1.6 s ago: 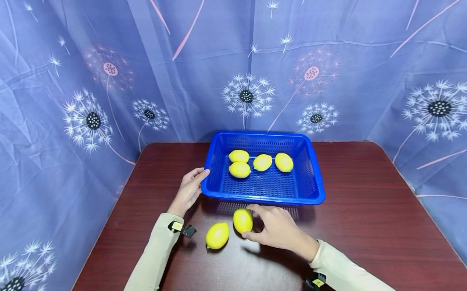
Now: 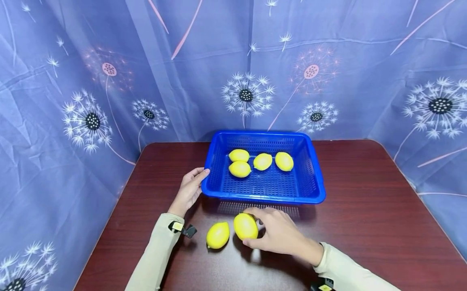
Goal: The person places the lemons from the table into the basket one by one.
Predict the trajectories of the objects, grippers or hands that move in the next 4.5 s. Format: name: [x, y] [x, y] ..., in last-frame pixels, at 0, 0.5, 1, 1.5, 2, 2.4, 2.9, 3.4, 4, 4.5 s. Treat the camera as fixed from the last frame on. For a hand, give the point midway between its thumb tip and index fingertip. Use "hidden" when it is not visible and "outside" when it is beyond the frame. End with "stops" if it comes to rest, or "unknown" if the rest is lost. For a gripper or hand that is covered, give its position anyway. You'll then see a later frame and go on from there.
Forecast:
yellow lemon: [246, 227] [256, 215] [268, 189] [269, 169] [268, 163] [267, 161] [265, 167] [263, 175] stops
right hand: [246, 227] [256, 217] [269, 189] [271, 170] [269, 163] [268, 161] [265, 167] [265, 172] [262, 166] [259, 162]

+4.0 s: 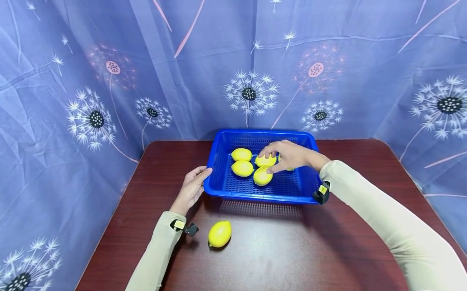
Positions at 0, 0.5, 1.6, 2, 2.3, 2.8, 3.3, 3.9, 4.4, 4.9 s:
yellow lemon: [220, 234] [220, 234] [220, 234] [220, 234] [220, 234] [220, 234] [220, 235] [224, 233] [228, 233] [239, 215]
right hand: [264, 165] [262, 162] [239, 200] [231, 217] [225, 233] [223, 231] [221, 237] [225, 235] [230, 236] [240, 218]

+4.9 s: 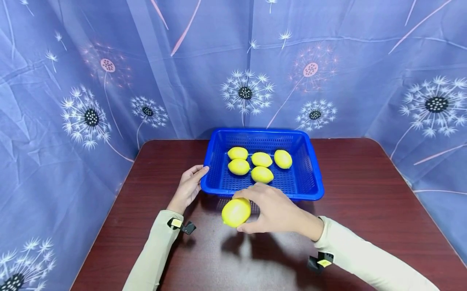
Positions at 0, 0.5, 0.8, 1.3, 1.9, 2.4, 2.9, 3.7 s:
yellow lemon: [236, 212] [254, 182] [262, 169] [267, 157] [277, 158] [282, 168] [290, 175] [285, 174]
right hand: [237, 215] [256, 184] [263, 169] [269, 157] [278, 158] [286, 170] [284, 165] [288, 158]

